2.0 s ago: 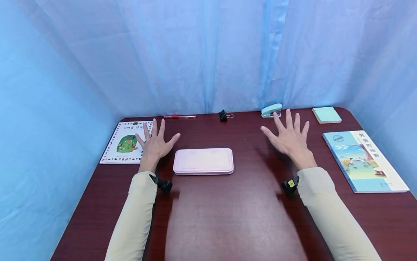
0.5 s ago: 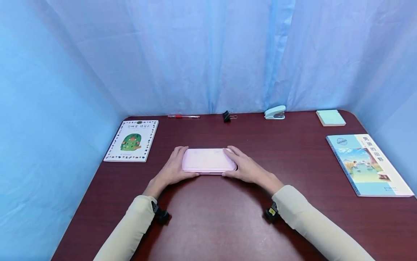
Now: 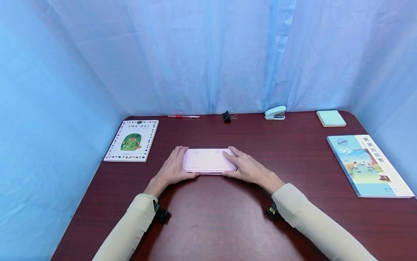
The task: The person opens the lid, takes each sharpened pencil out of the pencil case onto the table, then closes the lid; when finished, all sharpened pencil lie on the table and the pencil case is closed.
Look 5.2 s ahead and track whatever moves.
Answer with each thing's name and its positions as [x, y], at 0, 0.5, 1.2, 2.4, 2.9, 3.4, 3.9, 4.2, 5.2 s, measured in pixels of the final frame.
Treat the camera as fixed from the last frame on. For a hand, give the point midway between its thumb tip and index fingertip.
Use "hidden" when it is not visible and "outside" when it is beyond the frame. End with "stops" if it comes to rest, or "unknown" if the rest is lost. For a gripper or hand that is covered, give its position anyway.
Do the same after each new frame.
pink pencil case: [209, 161] [210, 161] [206, 161] [208, 153] stops
dark blue pencil: hidden hidden hidden hidden [226, 149] [276, 147] stops
right hand: [226, 162] [226, 162] [228, 147] [223, 158] [243, 150] [292, 149] [292, 146] [274, 142] [225, 160]

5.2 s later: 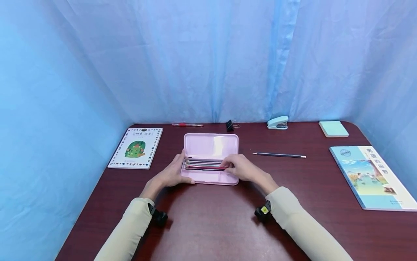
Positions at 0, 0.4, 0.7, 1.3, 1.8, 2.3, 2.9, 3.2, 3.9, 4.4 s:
red pencil: [208, 168] [255, 157] [274, 158] [279, 163] stops
green pencil: hidden hidden hidden hidden hidden hidden [209, 166] [209, 166] [272, 166] [281, 169]
right hand: [228, 168] [269, 159] [288, 160] [294, 161] [252, 157] [223, 167] [225, 167] [226, 167] [287, 168] [297, 170]

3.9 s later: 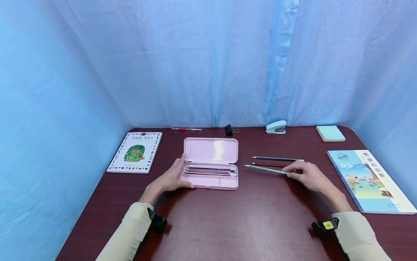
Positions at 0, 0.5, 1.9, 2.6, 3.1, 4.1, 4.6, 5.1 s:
green pencil: [271, 170] [280, 172] stops
pinkish red striped pencil: hidden hidden hidden [208, 171] [249, 169] [281, 181] stops
right hand: [286, 171] [296, 173] [225, 174] [224, 172] [262, 170] [292, 178] [240, 168] [222, 171]

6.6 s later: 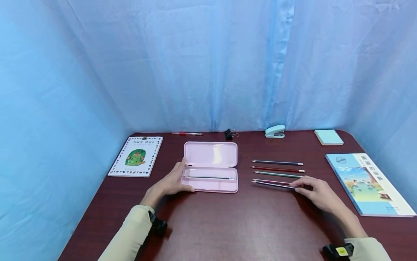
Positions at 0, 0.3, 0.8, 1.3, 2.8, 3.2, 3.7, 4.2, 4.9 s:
black striped pencil: hidden hidden hidden hidden [279, 192] [285, 197] [287, 199] stops
right hand: [294, 186] [298, 189] [279, 179] [228, 177] [296, 193] [301, 197] [303, 199] [283, 183] [221, 178]

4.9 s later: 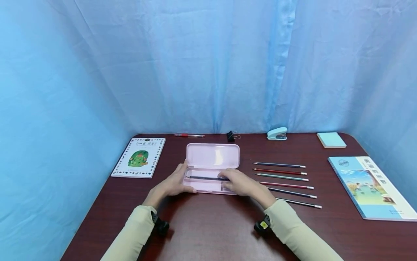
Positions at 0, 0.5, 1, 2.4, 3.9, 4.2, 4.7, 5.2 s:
dark blue pencil: [212, 178] [212, 178] [237, 175] [290, 209] [295, 212] stops
pink striped pencil: hidden hidden [210, 180] [210, 180] [210, 179] [216, 177] [260, 183] [289, 210]
right hand: [223, 179] [227, 179] [251, 176] [307, 211] [225, 180] [228, 176] [276, 183] [303, 210]

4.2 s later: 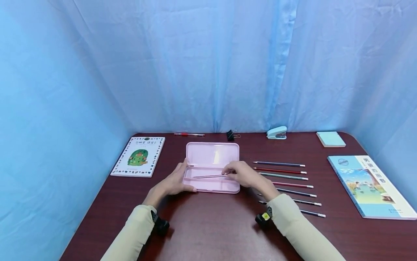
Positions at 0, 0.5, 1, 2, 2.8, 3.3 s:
pink striped pencil: [216, 176] [260, 182] [289, 209] [291, 219] [308, 223] [308, 223]
right hand: [228, 175] [275, 183] [303, 209] [304, 218] [262, 166] [239, 149]

